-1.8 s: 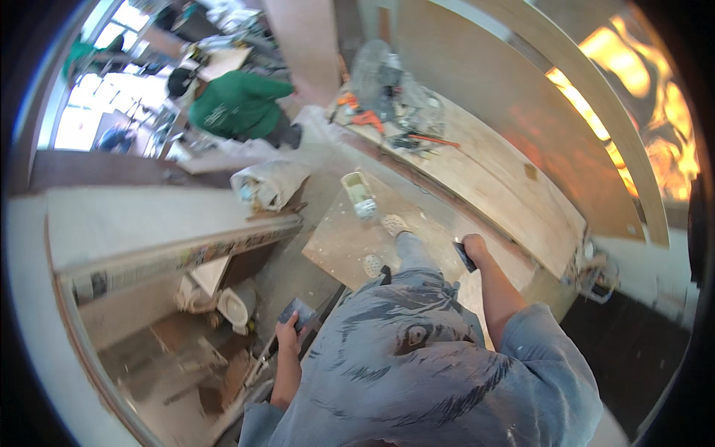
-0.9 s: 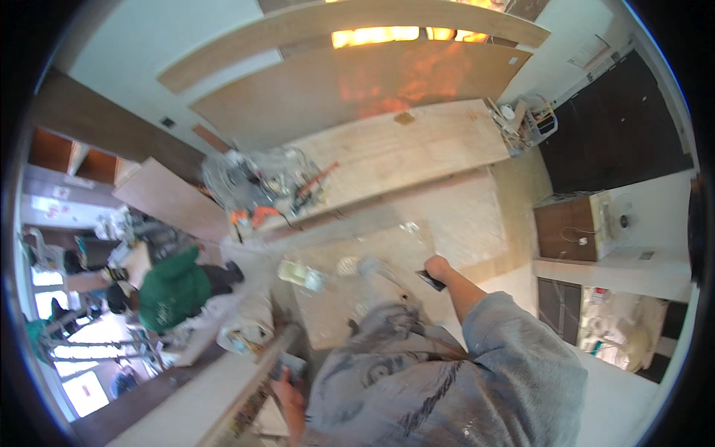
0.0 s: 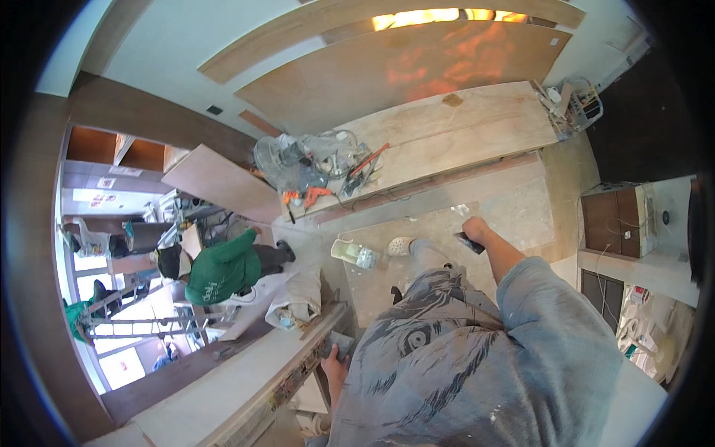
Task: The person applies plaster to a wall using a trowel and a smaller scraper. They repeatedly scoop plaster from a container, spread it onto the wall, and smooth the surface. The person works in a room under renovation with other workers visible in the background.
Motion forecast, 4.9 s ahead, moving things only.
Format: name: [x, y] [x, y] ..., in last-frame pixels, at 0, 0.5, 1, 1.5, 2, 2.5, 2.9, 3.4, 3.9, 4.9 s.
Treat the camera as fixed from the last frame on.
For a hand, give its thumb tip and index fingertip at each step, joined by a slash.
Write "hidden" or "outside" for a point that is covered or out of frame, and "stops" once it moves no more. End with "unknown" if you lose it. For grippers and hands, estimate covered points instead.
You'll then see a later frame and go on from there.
square metal scraper blade: [338, 346] [344, 353] [349, 333] [351, 333] [352, 341] [362, 350] hidden hidden hidden [360, 349]
square metal scraper blade: [469, 242] [476, 243] [487, 222] [466, 210] [476, 217] [471, 211] hidden hidden hidden [438, 205]
left hand: [339, 348]/[331, 344] [342, 351]/[337, 349] [350, 331]/[345, 331] [351, 330]/[347, 331] [356, 336]/[355, 339] [360, 349]/[359, 350] [348, 339]/[346, 336] [319, 327]/[318, 325] [348, 329]/[344, 327] [358, 349]/[353, 351]
right hand: [465, 234]/[468, 234] [469, 233]/[472, 234] [480, 217]/[480, 220] [454, 203]/[456, 208] [475, 209]/[477, 210] [464, 212]/[466, 211] [425, 202]/[428, 201] [392, 190]/[395, 190] [430, 194]/[433, 192] [430, 198]/[433, 197]

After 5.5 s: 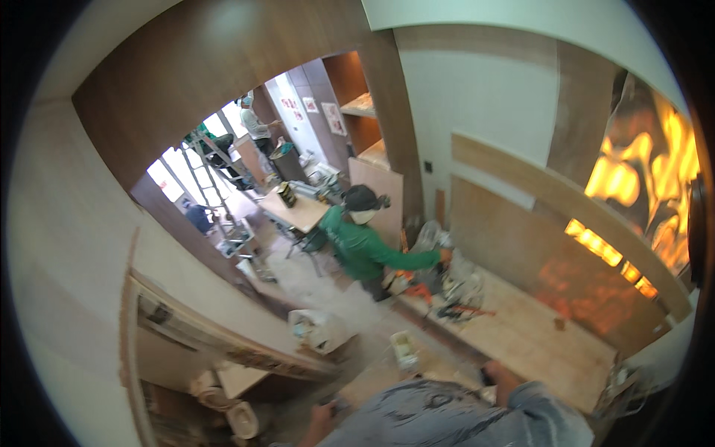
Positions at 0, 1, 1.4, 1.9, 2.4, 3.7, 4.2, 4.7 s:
square metal scraper blade: [335, 405] [339, 397] [340, 394] [343, 404] [339, 408] [349, 432] [362, 425] [370, 387]
square metal scraper blade: [487, 377] hidden hidden [500, 379] [498, 383] [475, 350] [465, 354] [446, 377]
left hand: [338, 406]/[332, 403] [342, 395]/[344, 389] [346, 399]/[340, 396] [347, 402]/[343, 401] [341, 406]/[338, 407] [348, 430]/[344, 431] [363, 421]/[360, 422] [370, 385]/[369, 386]
right hand: [482, 371]/[483, 371] [484, 347]/[485, 349] [493, 362]/[495, 364] [498, 368]/[498, 372] [494, 372]/[493, 377] [469, 343]/[470, 344] [457, 349]/[459, 349] [432, 372]/[434, 374]

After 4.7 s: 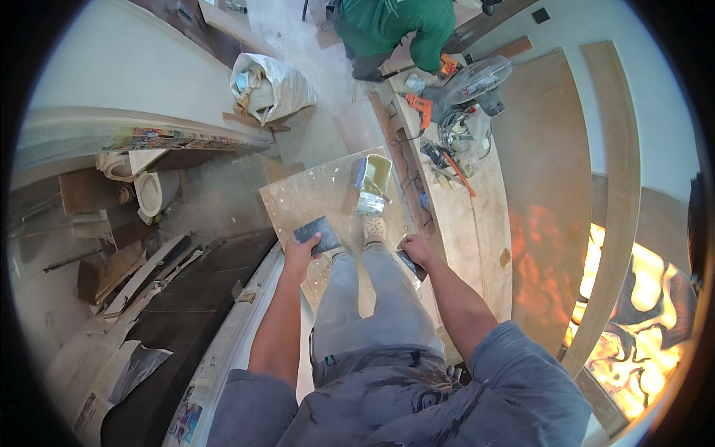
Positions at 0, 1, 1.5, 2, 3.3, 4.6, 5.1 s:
square metal scraper blade: [317, 236] [337, 214] [337, 211] [347, 200] [371, 195] [342, 211] [280, 240]
square metal scraper blade: [411, 264] [373, 213] [380, 213] [390, 225] hidden [393, 226] [409, 238]
long plaster-coated mixing stick: [378, 193] [373, 183] [376, 182] [386, 191] [406, 213] [385, 191] hidden
left hand: [319, 235]/[316, 231] [335, 212]/[334, 211] [338, 208]/[336, 207] [345, 195]/[346, 197] [366, 186]/[370, 191] [326, 204]/[335, 205] [257, 262]/[264, 237]
right hand: [400, 247]/[400, 247] [371, 185]/[375, 182] [378, 184]/[381, 184] [388, 194]/[389, 195] [424, 234]/[422, 227] [389, 196]/[394, 198] [400, 218]/[394, 228]

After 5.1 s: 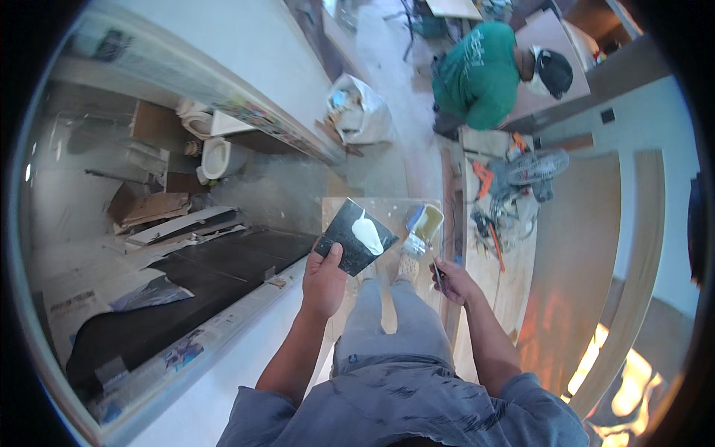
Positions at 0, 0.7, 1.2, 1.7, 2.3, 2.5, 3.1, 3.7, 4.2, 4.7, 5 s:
square metal scraper blade: [355, 237] [232, 394] [199, 411] [147, 446] [99, 425] [82, 396] [75, 351] [120, 322] [163, 347] [161, 356] [160, 370]
square metal scraper blade: [439, 279] [297, 368] [211, 422] hidden [80, 361] [61, 355] [92, 287] [75, 313] hidden hidden hidden
left hand: [333, 245]/[344, 230] [234, 392]/[219, 408] [192, 408]/[189, 416] outside/[130, 430] [93, 426]/[83, 405] [80, 403]/[71, 377] [96, 367]/[71, 352] [142, 348]/[118, 333] [167, 351]/[155, 334] [168, 368]/[157, 349] [170, 378]/[156, 364]
right hand: [438, 261]/[430, 268] [289, 354]/[261, 341] [197, 422]/[184, 400] unknown

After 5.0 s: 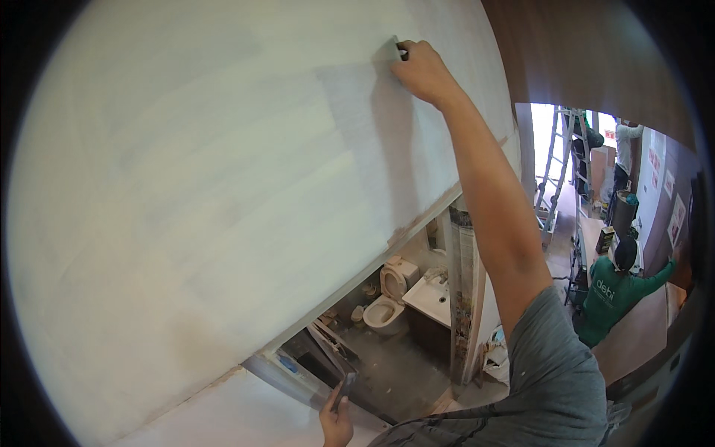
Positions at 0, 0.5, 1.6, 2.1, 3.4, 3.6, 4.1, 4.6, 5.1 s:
square metal scraper blade: [345, 388] [335, 376] [370, 343] [373, 337] [332, 377] [328, 367] [332, 342] [339, 359] [330, 394]
square metal scraper blade: [393, 54] [247, 90] [426, 311] [457, 154] [296, 107] [257, 137] [357, 315] [454, 85] [396, 68]
left hand: [348, 397]/[344, 382] [333, 382]/[331, 369] [371, 356]/[364, 337] [360, 359]/[373, 338] [332, 385]/[325, 369] [315, 369]/[315, 355] [310, 349]/[315, 315] [325, 364]/[327, 336] [322, 399]/[326, 385]
right hand: [397, 63]/[400, 54] [271, 121]/[280, 92] [439, 320]/[429, 300] [458, 170]/[453, 168] [302, 141]/[318, 117] [287, 172]/[288, 136] [381, 343]/[353, 317] [455, 100]/[451, 78] [401, 84]/[403, 73]

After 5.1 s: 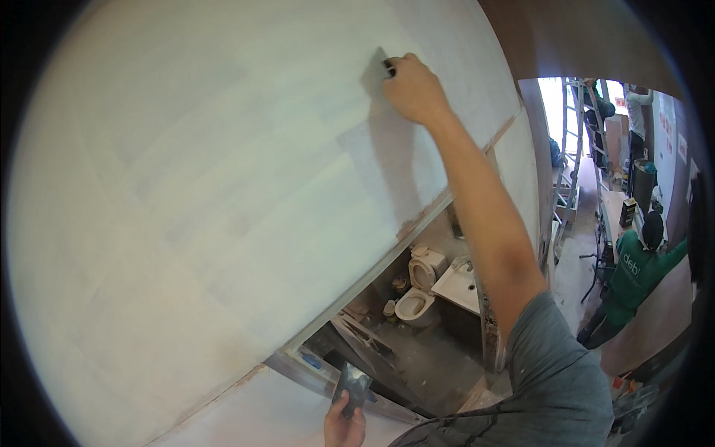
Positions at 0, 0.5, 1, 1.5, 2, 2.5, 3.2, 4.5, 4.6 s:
square metal scraper blade: [352, 389] [342, 370] [354, 345] [374, 338] [370, 377] [363, 381] [344, 347] [342, 344] [336, 339]
square metal scraper blade: [384, 64] [231, 172] [397, 329] [418, 336] [448, 75] [413, 78] [312, 150] [269, 191] [271, 208]
left hand: [344, 394]/[348, 380] [325, 377]/[331, 362] [337, 353]/[339, 326] [370, 363]/[387, 345] [368, 384]/[370, 365] [361, 395]/[360, 375] [336, 359]/[333, 340] [329, 349]/[334, 336] [321, 345]/[330, 331]
right hand: [392, 79]/[393, 67] [278, 199]/[267, 163] [407, 334]/[383, 312] [431, 337]/[417, 330] [452, 86]/[449, 84] [421, 88]/[419, 79] [342, 170]/[330, 140] [299, 217]/[287, 177] [301, 233]/[285, 189]

